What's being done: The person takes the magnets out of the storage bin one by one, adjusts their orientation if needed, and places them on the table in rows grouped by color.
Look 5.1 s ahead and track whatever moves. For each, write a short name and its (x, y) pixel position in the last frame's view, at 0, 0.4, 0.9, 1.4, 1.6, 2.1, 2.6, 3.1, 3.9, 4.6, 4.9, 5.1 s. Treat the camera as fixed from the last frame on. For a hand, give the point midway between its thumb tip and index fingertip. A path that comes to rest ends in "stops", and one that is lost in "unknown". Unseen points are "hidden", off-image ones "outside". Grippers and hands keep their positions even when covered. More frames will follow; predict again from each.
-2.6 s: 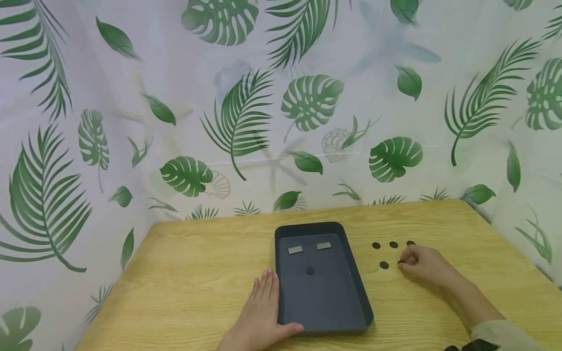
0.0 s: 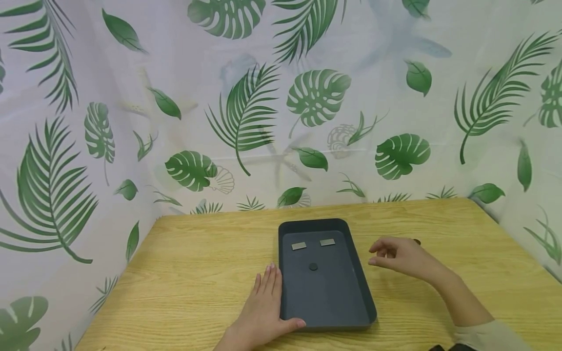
right hand: (371, 250) (360, 249) (342, 243) (331, 244) (328, 249) (320, 253) (320, 257) (318, 257) stops

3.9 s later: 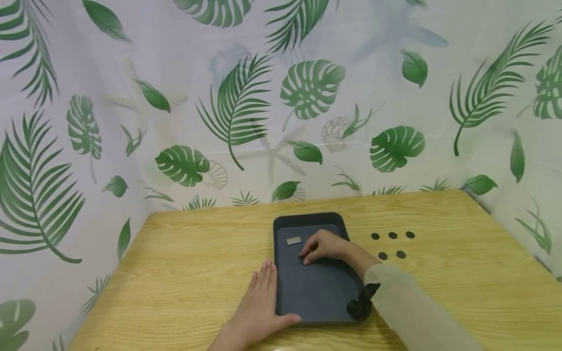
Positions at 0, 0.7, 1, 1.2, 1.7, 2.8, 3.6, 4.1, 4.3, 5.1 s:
black round magnet: (303, 259) (305, 257) (303, 256) (304, 254) (305, 250) (303, 240) (309, 235) (312, 238) (314, 241) (341, 241)
right hand: (310, 253) (311, 251) (311, 250) (311, 249) (311, 246) (309, 237) (315, 232) (319, 235) (321, 238) (346, 238)

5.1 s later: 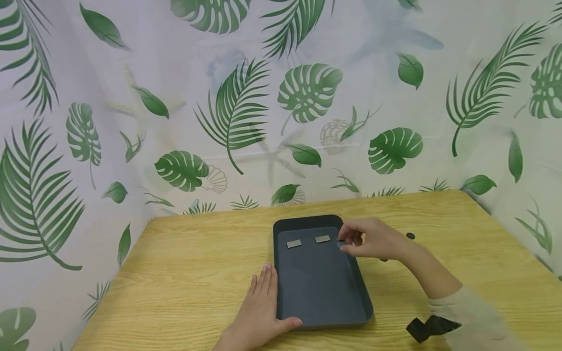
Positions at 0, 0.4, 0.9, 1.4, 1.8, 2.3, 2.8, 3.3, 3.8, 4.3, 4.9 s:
black round magnet: (341, 244) (363, 238) (389, 232) (421, 229) (422, 232) (421, 239) (418, 243) (418, 247) stops
right hand: (346, 240) (365, 235) (389, 230) (416, 227) (419, 229) (418, 235) (415, 237) (414, 242) stops

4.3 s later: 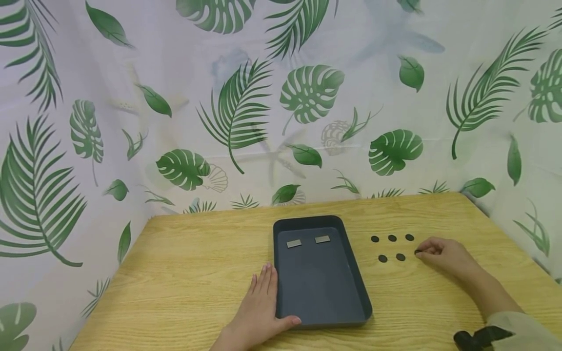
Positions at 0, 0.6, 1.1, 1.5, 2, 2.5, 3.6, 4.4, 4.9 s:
right hand: (413, 246) (413, 246) (414, 243) (407, 238) (395, 233) (384, 227) (346, 218) (325, 222) (311, 226)

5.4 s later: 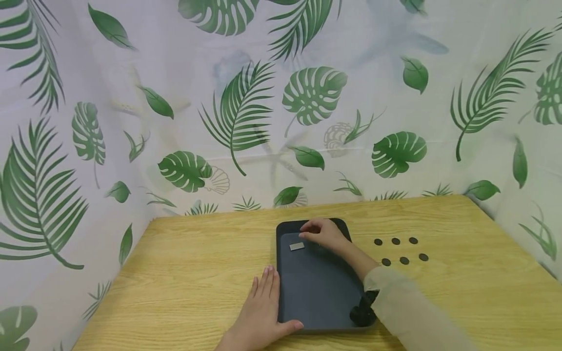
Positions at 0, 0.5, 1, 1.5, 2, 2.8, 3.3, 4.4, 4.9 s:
silver rectangular magnet: (297, 246) (297, 247) (297, 251) (300, 253) (301, 252) (308, 240) (307, 251) (300, 258) (301, 258)
right hand: (308, 229) (307, 241) (306, 244) (310, 245) (311, 248) (314, 232) (312, 241) (308, 253) (310, 253)

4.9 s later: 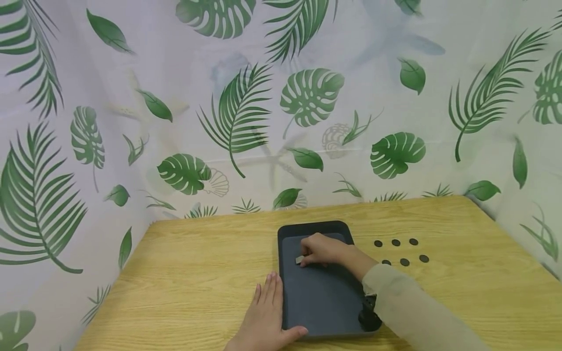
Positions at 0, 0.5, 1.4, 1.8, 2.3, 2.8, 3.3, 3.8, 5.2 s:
silver rectangular magnet: (300, 259) (300, 258) (302, 241) (313, 249) (339, 260) (363, 270) (385, 273) (400, 276) (398, 287)
right hand: (309, 255) (308, 253) (311, 240) (321, 247) (345, 259) (367, 269) (387, 271) (401, 272) (399, 278)

